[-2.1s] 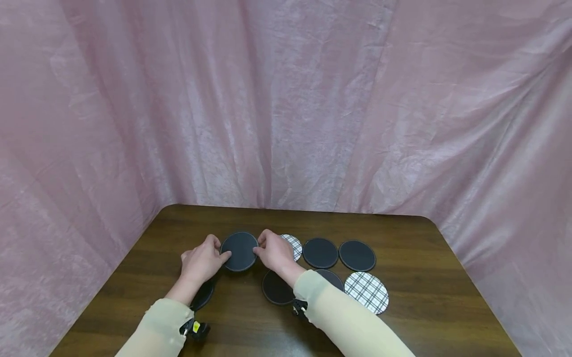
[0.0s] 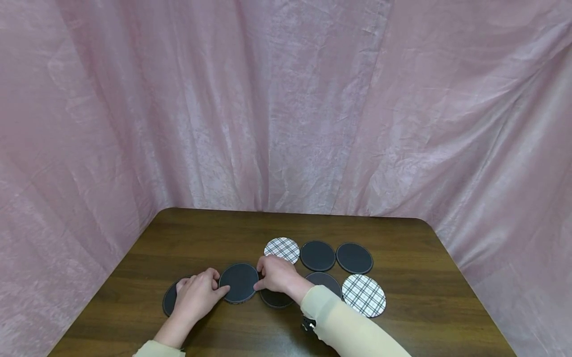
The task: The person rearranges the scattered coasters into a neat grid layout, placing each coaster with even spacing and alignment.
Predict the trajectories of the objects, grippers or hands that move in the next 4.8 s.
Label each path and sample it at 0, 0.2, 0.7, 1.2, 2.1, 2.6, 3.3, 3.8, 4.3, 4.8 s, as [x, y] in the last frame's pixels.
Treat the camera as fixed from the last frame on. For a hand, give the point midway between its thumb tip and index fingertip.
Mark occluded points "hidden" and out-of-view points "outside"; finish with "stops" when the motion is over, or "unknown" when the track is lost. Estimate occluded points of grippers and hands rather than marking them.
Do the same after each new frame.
left hand: [223, 283] [223, 284] [223, 284] [223, 285] [203, 272] [186, 276] [178, 288] stops
right hand: [254, 280] [254, 279] [255, 278] [255, 279] [245, 264] [227, 270] [211, 283] [207, 292] stops

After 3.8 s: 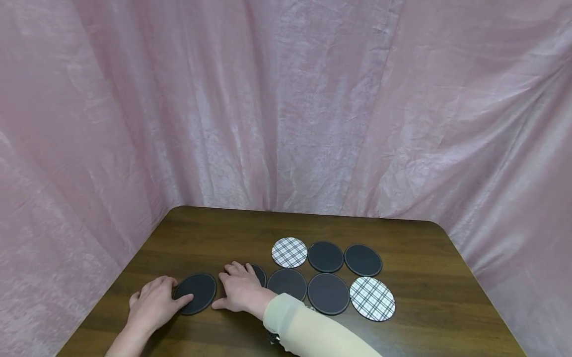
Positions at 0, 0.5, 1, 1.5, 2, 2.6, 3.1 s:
round black coaster: [195, 295] [197, 294] [198, 293] [196, 287] [207, 276] [240, 252] [253, 244]
left hand: [184, 290] [187, 292] [186, 288] [181, 285] [192, 270] [225, 248] [239, 240]
right hand: [214, 289] [211, 291] [212, 291] [211, 285] [217, 267] [250, 241] [263, 234]

